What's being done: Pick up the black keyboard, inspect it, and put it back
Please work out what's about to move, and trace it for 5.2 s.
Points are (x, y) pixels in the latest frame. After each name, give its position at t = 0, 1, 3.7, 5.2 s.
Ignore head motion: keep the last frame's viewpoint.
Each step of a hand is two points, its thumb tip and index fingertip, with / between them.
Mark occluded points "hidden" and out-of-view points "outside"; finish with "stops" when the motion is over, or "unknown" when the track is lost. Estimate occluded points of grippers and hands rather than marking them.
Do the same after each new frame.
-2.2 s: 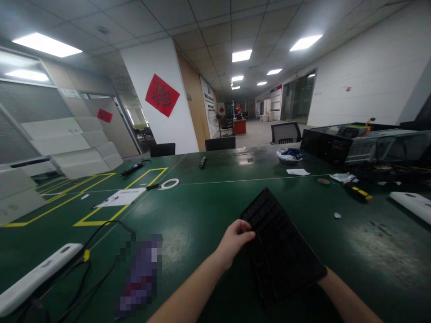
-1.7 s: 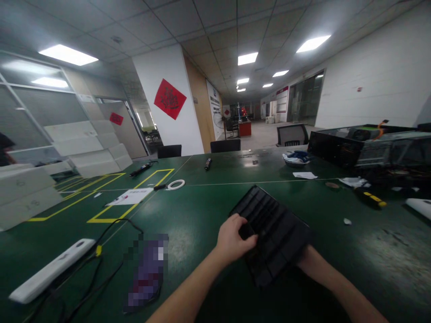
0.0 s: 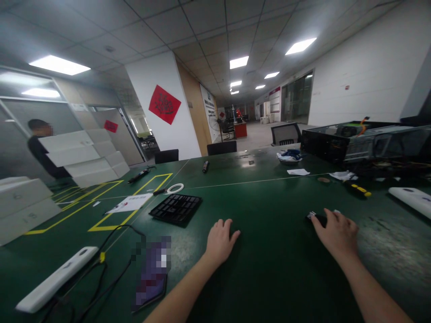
black keyboard-like grid panel: (176, 209) (178, 208) (280, 242) (279, 242)
left hand: (236, 230)/(233, 222) (178, 208)/(172, 209) (260, 230)/(256, 235) (253, 237)/(261, 237)

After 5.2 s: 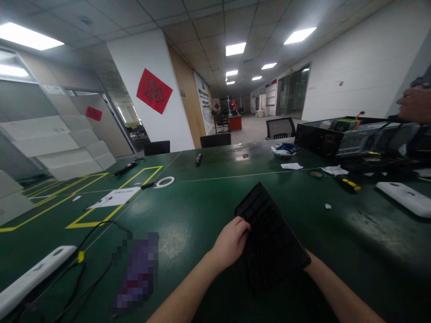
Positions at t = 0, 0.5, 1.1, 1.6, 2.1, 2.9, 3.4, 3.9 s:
black keyboard-like grid panel: (271, 238) (269, 237) (253, 223) (170, 200) (171, 202) (171, 202) (175, 203) hidden
black computer mouse: hidden hidden hidden (258, 241) (283, 214) (310, 214) (278, 217) (268, 226)
left hand: (244, 233)/(253, 234) (247, 229)/(245, 226) (236, 224)/(233, 215) (174, 199)/(166, 204) (141, 210)/(141, 208) (134, 225)/(131, 227) (156, 199)/(155, 201) unknown

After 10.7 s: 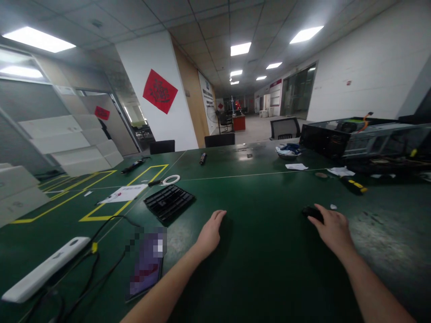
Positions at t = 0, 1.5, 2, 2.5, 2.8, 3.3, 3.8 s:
black keyboard-like grid panel: (170, 204) (170, 204) (169, 204) (169, 204) (178, 205) (259, 228) (268, 235)
black computer mouse: (313, 214) (254, 238) (265, 227) (265, 225) (264, 224) hidden hidden
left hand: (213, 228)/(226, 211) (238, 228)/(239, 233) unknown
right hand: (310, 214)/(314, 205) (256, 247)/(251, 229) (267, 233)/(265, 218) (267, 231)/(264, 217) (266, 230)/(265, 216) (265, 237)/(259, 222) unknown

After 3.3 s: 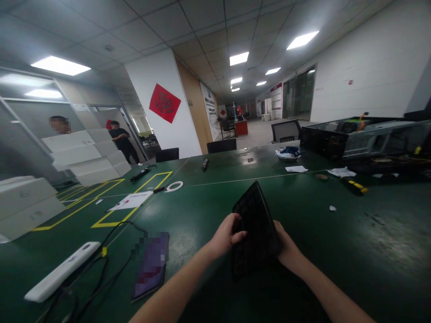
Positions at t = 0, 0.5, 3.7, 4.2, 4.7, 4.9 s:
black keyboard-like grid panel: (255, 231) (265, 237) (266, 237) (180, 199) (167, 209) (164, 210)
black computer mouse: hidden hidden hidden (257, 242) (261, 240) (289, 215)
left hand: (244, 233)/(241, 221) (252, 243)/(248, 228) (255, 244)/(253, 229) (182, 202)/(176, 208) (165, 208)/(166, 208) (174, 220)/(183, 212)

